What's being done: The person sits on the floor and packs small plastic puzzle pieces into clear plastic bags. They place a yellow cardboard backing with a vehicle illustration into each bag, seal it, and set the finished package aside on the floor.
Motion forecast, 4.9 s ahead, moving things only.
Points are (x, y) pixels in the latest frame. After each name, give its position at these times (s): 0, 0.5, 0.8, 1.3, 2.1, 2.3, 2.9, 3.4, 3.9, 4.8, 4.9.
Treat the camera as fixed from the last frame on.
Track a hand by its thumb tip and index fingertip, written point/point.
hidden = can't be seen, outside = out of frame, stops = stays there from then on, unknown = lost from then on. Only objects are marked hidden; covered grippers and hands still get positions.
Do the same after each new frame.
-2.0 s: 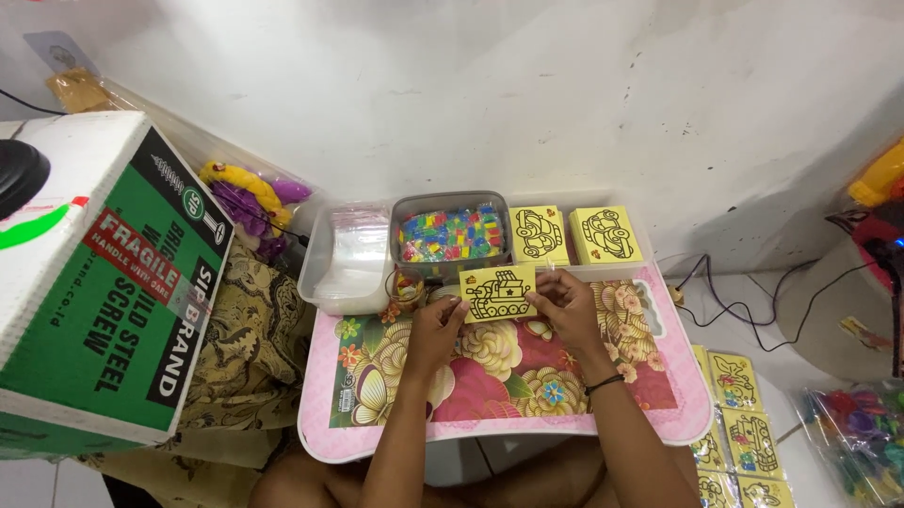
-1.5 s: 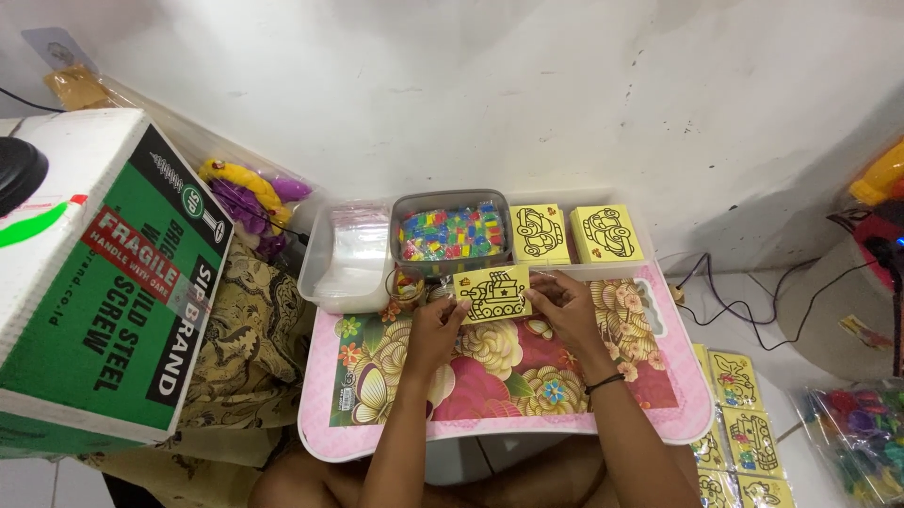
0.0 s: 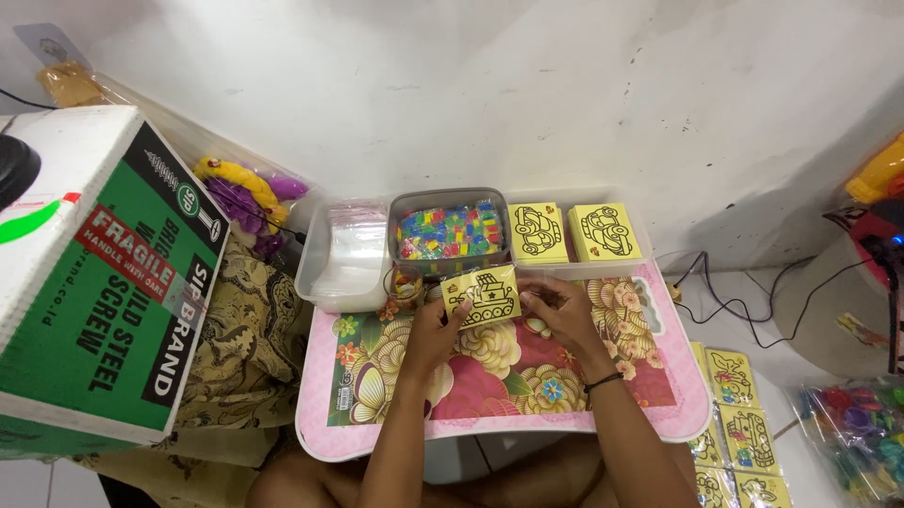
left hand: (466, 299)/(469, 321) (462, 289)/(453, 330) (461, 287)/(450, 329) (466, 293)/(449, 330) (465, 295)/(453, 334) (463, 295)/(454, 333) (464, 295)/(447, 338) (463, 292)/(447, 335) (463, 286)/(455, 328) stops
right hand: (522, 300)/(518, 286) (535, 285)/(523, 282) (549, 277)/(533, 277) (525, 294)/(518, 277) (533, 294)/(530, 269) (533, 293)/(531, 269) (532, 294)/(529, 269) (531, 295)/(524, 283) (537, 285)/(529, 266) (563, 272)/(553, 277) (565, 272)/(555, 277)

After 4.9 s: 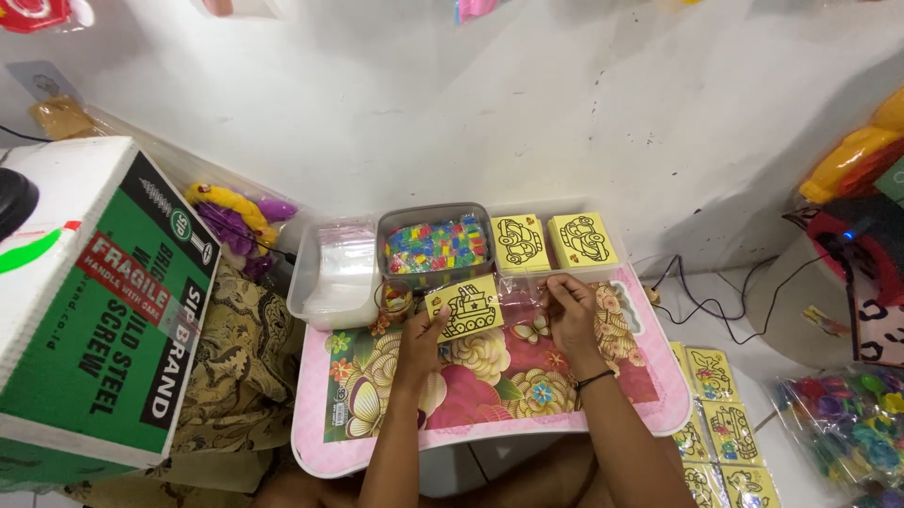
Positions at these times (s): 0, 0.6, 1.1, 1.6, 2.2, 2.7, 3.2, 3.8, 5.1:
yellow card with tank drawing: (463, 308) (461, 310) (462, 312) (461, 314) (456, 310) (459, 311) (466, 318) (469, 323) (478, 327)
clear plastic bag: (487, 303) (479, 306) (477, 307) (479, 309) (476, 305) (481, 308) (485, 315) (489, 323) (498, 326)
small packet of colorful pieces: hidden hidden (439, 253) (438, 249) (495, 238) (557, 289) (520, 301) (483, 307) (474, 310)
left hand: (445, 299)/(449, 333) (443, 296)/(436, 336) (446, 296)/(436, 338) (446, 301)/(438, 338) (437, 300)/(445, 330) (435, 308)/(451, 310) (442, 315)/(455, 318) (444, 321)/(456, 312) (468, 320)/(468, 333)
right hand: (551, 280)/(542, 284) (454, 251)/(451, 251) (434, 259)/(445, 265) (443, 259)/(437, 251) (488, 243)/(492, 231) (555, 296)/(558, 278) (508, 314)/(515, 283) (497, 313)/(492, 296) (492, 312)/(496, 310)

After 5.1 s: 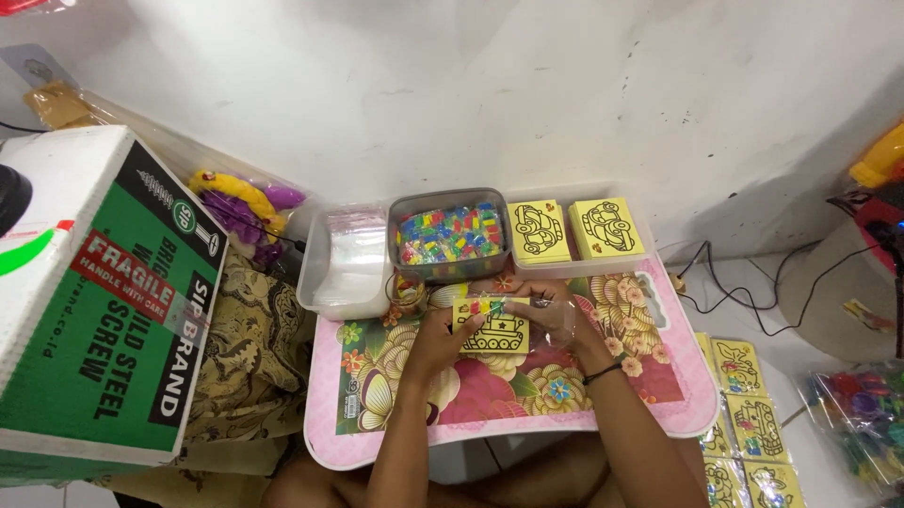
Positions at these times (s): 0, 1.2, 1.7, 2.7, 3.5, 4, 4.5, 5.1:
yellow card with tank drawing: (490, 325) (494, 322) (495, 322) (487, 316) (475, 304) stops
clear plastic bag: (511, 323) (513, 322) (513, 323) (506, 315) (493, 301) stops
small packet of colorful pieces: (486, 306) (490, 306) (492, 307) (481, 301) (468, 290) stops
left hand: (480, 317)/(480, 330) (486, 307)/(472, 342) (480, 312)/(485, 330) (471, 300)/(478, 322) (451, 300)/(461, 305) stops
right hand: (505, 309)/(509, 306) (503, 310)/(508, 309) (503, 311)/(508, 309) (509, 290)/(513, 304) (527, 272)/(526, 281) (541, 274)/(534, 288) (539, 276)/(519, 282) (533, 280)/(515, 288)

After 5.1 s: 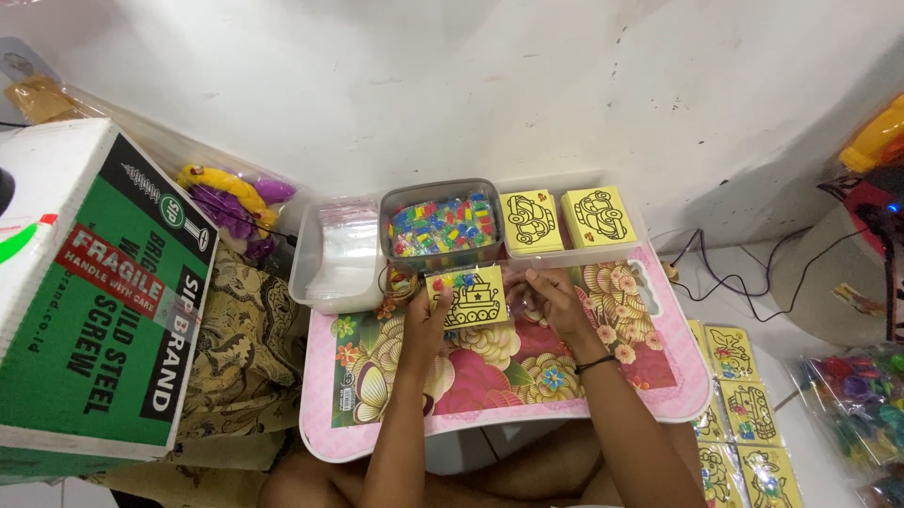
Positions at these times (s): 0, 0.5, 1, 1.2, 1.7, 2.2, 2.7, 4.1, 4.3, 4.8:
left hand: (444, 294)/(457, 295) (442, 294)/(454, 295) (459, 292)/(465, 316) (460, 295)/(469, 310) (459, 292)/(466, 313) (454, 290)/(464, 307) (450, 295)/(459, 296) (450, 289)/(447, 275) (449, 291)/(459, 285) (453, 294)/(459, 282)
right hand: (529, 271)/(511, 280) (535, 269)/(512, 274) (516, 289)/(492, 278) (511, 293)/(489, 279) (507, 294)/(489, 279) (500, 293)/(517, 326) (501, 300)/(505, 316) (558, 255)/(546, 269) (568, 255)/(552, 270) (471, 235)/(466, 239)

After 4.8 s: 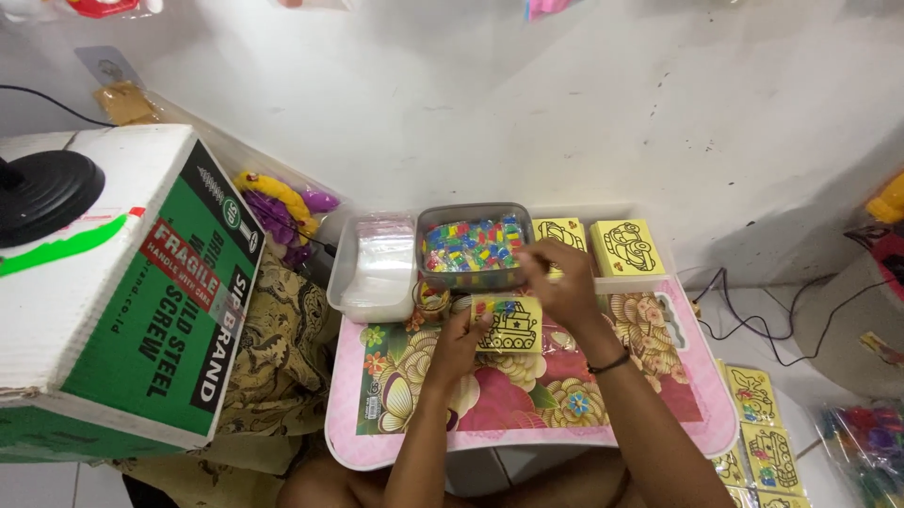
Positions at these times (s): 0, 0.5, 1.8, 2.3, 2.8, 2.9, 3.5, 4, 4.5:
left hand: (486, 313)/(491, 302) (485, 316)/(488, 340) (483, 315)/(488, 332) (486, 321)/(495, 324) stops
right hand: (517, 256)/(512, 259) (469, 296)/(424, 281) (454, 283)/(450, 285) (607, 297)/(606, 292) (601, 314)/(604, 313) (600, 308)/(606, 311) (597, 311)/(604, 321) (594, 321)/(602, 323) (597, 318)/(605, 323)

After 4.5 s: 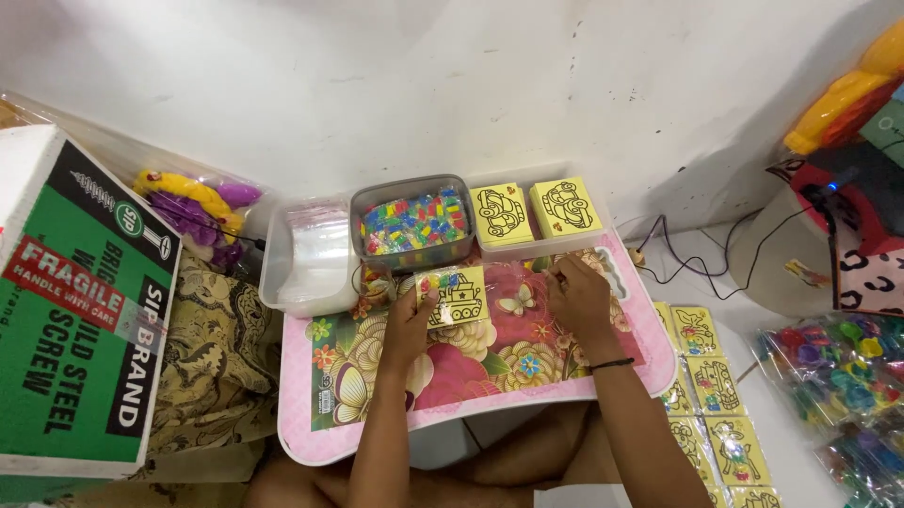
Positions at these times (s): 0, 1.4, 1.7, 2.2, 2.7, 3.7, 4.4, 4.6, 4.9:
left hand: (433, 293)/(442, 293) (434, 290)/(444, 301) (435, 290)/(444, 302) (434, 290)/(443, 301) (432, 289)/(442, 301) (430, 292)/(441, 291) (428, 292)/(439, 293) (421, 290)/(430, 286) (414, 287)/(423, 285)
right hand: (545, 276)/(553, 279) (548, 271)/(544, 268) (554, 273)/(553, 246) (537, 287)/(528, 266) (541, 266)/(547, 271) (544, 269)/(557, 278) (542, 267)/(556, 279) (539, 267)/(550, 279) (532, 280)/(532, 277)

